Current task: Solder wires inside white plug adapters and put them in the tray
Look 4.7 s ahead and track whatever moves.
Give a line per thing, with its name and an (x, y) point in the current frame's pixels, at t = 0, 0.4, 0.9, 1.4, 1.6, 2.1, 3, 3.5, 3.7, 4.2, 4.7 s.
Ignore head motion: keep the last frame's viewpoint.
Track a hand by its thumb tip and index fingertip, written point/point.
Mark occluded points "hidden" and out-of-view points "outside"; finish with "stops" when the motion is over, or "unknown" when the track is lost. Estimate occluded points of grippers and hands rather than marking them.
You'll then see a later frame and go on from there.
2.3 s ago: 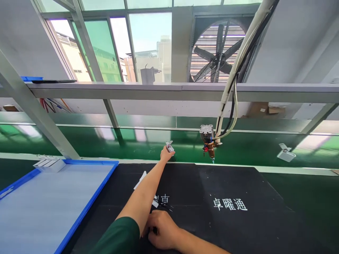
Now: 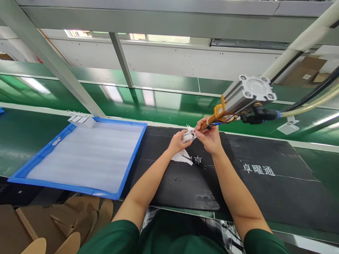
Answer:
hanging pneumatic soldering tool: (236, 104) (237, 102) (237, 102) (237, 105) (238, 105) (237, 105) (239, 98) (240, 98) (241, 98) (240, 96) (237, 98)
left hand: (191, 142)/(189, 133) (192, 142)/(190, 133) (192, 142)/(190, 133) (199, 144)/(195, 135) (200, 145)/(194, 135) (188, 143)/(185, 135) (188, 138)/(184, 136) (187, 144)/(185, 138) (187, 142)/(184, 138) (187, 138)/(189, 129) (189, 140)/(188, 135)
right hand: (195, 133)/(201, 123) (197, 129)/(203, 121) (198, 130)/(203, 121) (193, 138)/(198, 126) (196, 135)/(198, 126) (204, 134)/(200, 124) (209, 128)/(206, 120) stops

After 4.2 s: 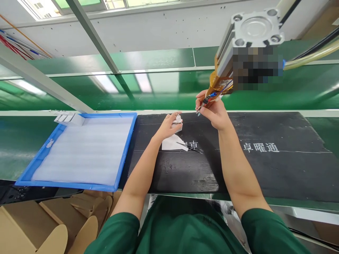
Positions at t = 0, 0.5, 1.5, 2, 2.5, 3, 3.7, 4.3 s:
white plug adapter: (177, 121) (178, 124) (155, 121) (144, 119) stops
white plug adapter: (268, 99) (268, 99) (268, 99) (192, 92) (194, 127) (188, 125) (192, 119) (190, 122)
hanging pneumatic soldering tool: (233, 60) (226, 65) (238, 71) (229, 78) (230, 69) (224, 68) (236, 63) (227, 66)
left hand: (180, 124)/(182, 113) (183, 125)/(182, 120) (157, 109)/(141, 97) (182, 104)/(177, 85) (183, 135)/(187, 116) (189, 131)/(183, 118) (197, 128)/(190, 116) (189, 130)/(188, 118)
right hand: (199, 110)/(200, 101) (198, 111)/(198, 101) (214, 108)/(210, 101) (214, 107)/(209, 103) (207, 109)/(204, 101) (194, 116)/(191, 100) (195, 113)/(196, 97) (193, 113)/(192, 97)

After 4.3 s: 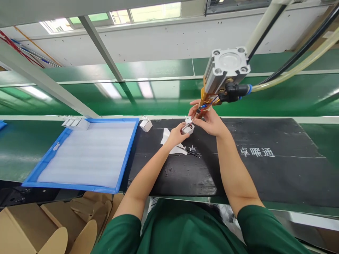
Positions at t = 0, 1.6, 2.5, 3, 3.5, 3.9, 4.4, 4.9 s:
white plug adapter: (188, 127) (182, 128) (181, 130) (179, 130) (184, 133) (185, 131) stops
hanging pneumatic soldering tool: (218, 80) (221, 83) (220, 91) (230, 78) (229, 78) (228, 78) (226, 78) (225, 78)
left hand: (188, 135)/(187, 124) (191, 133)/(187, 126) (191, 132)/(185, 128) (186, 130)/(183, 126) (191, 136)/(188, 133) (191, 137)/(187, 133) (190, 132)/(186, 123) (186, 134)/(190, 123)
right hand: (190, 119)/(189, 105) (179, 126)/(180, 114) (180, 135)/(175, 117) (194, 122)/(193, 107) (196, 122)/(195, 105) (196, 121)/(195, 105) stops

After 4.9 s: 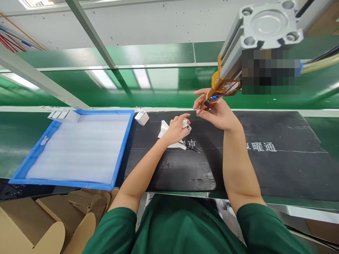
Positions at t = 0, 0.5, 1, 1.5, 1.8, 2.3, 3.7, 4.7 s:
white plug adapter: (142, 117) (142, 117) (142, 117) (142, 117) (142, 117) (142, 117) (137, 115) (101, 113)
white plug adapter: (186, 125) (190, 129) (192, 131) (193, 133) (195, 133) (196, 132) (145, 114) (108, 113)
hanging pneumatic soldering tool: (237, 60) (232, 62) (230, 62) (232, 60) (233, 60) (233, 62) (225, 77) (230, 75)
left hand: (186, 128)/(190, 116) (195, 130)/(192, 125) (197, 132)/(197, 126) (197, 135)/(198, 128) (200, 135)/(199, 129) (197, 138)/(198, 126) (134, 108)/(135, 106) (114, 115)/(104, 108)
right hand: (196, 112)/(195, 97) (196, 111)/(194, 97) (197, 111)/(196, 103) (197, 111)/(196, 99) (197, 111)/(196, 98) (197, 111)/(195, 97) (200, 111)/(199, 104) (202, 110)/(201, 104)

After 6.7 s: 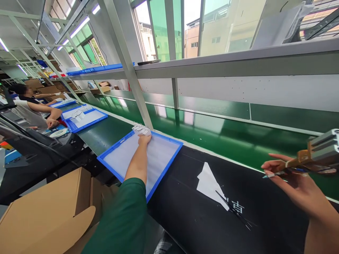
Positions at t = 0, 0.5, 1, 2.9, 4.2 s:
white plug adapter: hidden hidden outside hidden (231, 169)
hanging pneumatic soldering tool: (315, 157) (322, 156) (300, 152) (297, 170) (319, 149)
left hand: (151, 135)/(142, 134) (151, 135)/(146, 137) (155, 142)/(151, 142) unknown
right hand: (266, 171)/(266, 166) (266, 170)/(266, 168) (275, 179)/(269, 167) (308, 208)/(301, 208) (243, 171)/(250, 150)

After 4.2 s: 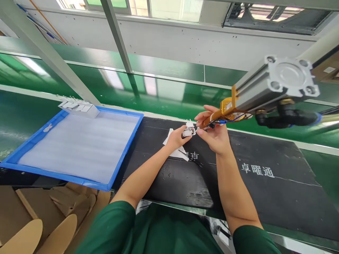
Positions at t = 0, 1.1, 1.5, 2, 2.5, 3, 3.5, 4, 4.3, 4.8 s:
white plug adapter: (189, 130) (190, 133) (192, 135) (181, 125) (183, 130) (185, 129) (184, 133) (187, 132) (188, 135) (191, 134)
hanging pneumatic soldering tool: (252, 95) (253, 99) (253, 101) (251, 96) (252, 93) (251, 93) (252, 94) (248, 94) (248, 94) (245, 93)
left hand: (190, 137)/(189, 129) (196, 139)/(192, 134) (200, 142)/(195, 133) (186, 130)/(183, 122) (188, 129)/(184, 129) (191, 134)/(184, 131) (189, 139)/(183, 136) (187, 135)/(192, 125) (190, 138)/(191, 131) (191, 138)/(188, 128)
right hand: (197, 130)/(203, 108) (192, 134)/(198, 112) (193, 134)/(196, 113) (203, 130)/(202, 110) (205, 127)/(208, 107) (206, 127)/(207, 112) (207, 126)/(209, 108) (207, 126)/(206, 112) (207, 126)/(204, 119) (207, 126)/(205, 120)

